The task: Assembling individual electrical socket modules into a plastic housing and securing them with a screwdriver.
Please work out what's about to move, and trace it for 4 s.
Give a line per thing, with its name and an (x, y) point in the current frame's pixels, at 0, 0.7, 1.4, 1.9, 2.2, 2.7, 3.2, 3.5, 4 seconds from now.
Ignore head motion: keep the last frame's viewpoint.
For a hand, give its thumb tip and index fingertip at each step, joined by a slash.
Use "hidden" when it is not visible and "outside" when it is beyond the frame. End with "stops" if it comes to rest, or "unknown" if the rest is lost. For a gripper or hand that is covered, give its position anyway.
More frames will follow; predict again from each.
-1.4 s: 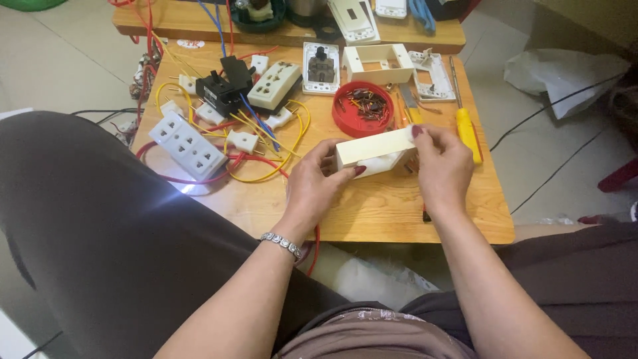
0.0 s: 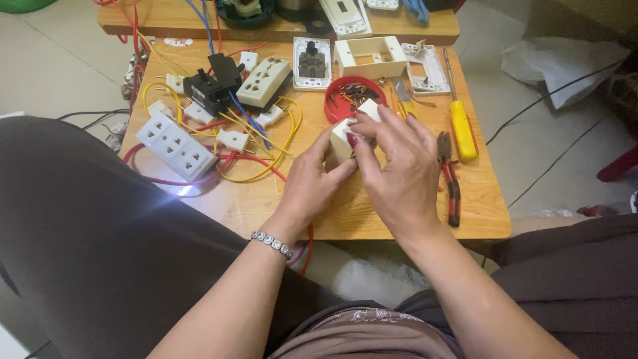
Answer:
cream plastic socket box with white faceplate: (349, 135) (353, 132) (357, 135) (344, 145) (347, 136) (345, 147) (354, 141) (358, 141) (365, 137)
small white wipe: (349, 127) (357, 116) (373, 108) (337, 125) (339, 132) (336, 127) (368, 124) (366, 110) (394, 109)
left hand: (356, 166)/(344, 128) (359, 164)/(346, 130) (359, 165)/(349, 131) (356, 166)/(349, 139) (356, 167)/(349, 145) (359, 170)/(351, 143) (358, 167)/(350, 137) (358, 168)/(351, 136) (374, 173)/(356, 127)
right hand: (351, 138)/(349, 132) (367, 119)/(365, 120) (381, 113)/(381, 112) (346, 125)/(345, 123) (348, 142)/(343, 138) (345, 129)/(341, 122) (377, 130)/(376, 125) (374, 115)/(374, 111) (402, 111)/(404, 105)

